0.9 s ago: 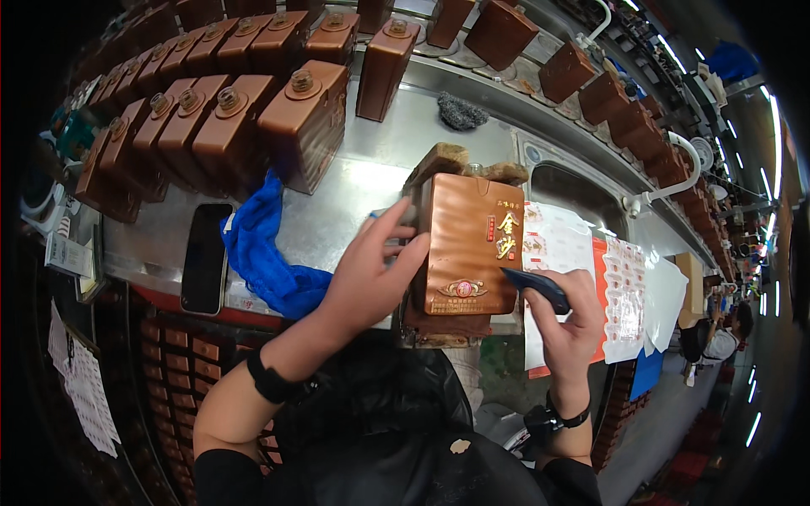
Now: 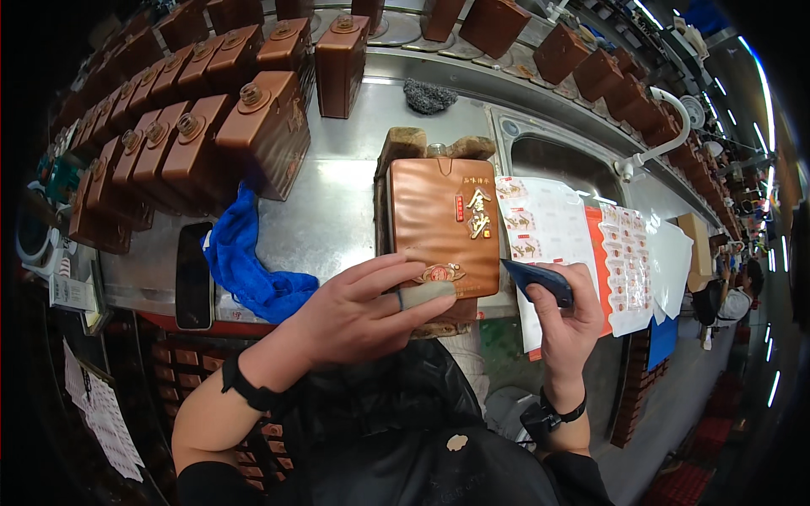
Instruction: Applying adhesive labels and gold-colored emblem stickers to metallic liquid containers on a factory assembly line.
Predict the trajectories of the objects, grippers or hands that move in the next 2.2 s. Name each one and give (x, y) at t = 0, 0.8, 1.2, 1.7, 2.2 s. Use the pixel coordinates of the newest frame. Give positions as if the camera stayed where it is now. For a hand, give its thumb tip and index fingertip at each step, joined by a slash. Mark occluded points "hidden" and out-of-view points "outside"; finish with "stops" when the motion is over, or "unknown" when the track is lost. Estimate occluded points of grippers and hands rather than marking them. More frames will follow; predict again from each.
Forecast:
dark blue pointed hand tool: (539, 281) (553, 251) (532, 254) (453, 341) (430, 338)
left hand: (394, 321)/(446, 303) (390, 326)/(432, 302) (428, 345)/(448, 310) (369, 253)/(360, 215) (429, 173)/(404, 175)
right hand: (527, 289)/(542, 269) (537, 261)/(553, 238) (516, 271)/(527, 242) (475, 342)/(458, 325) (454, 342)/(432, 330)

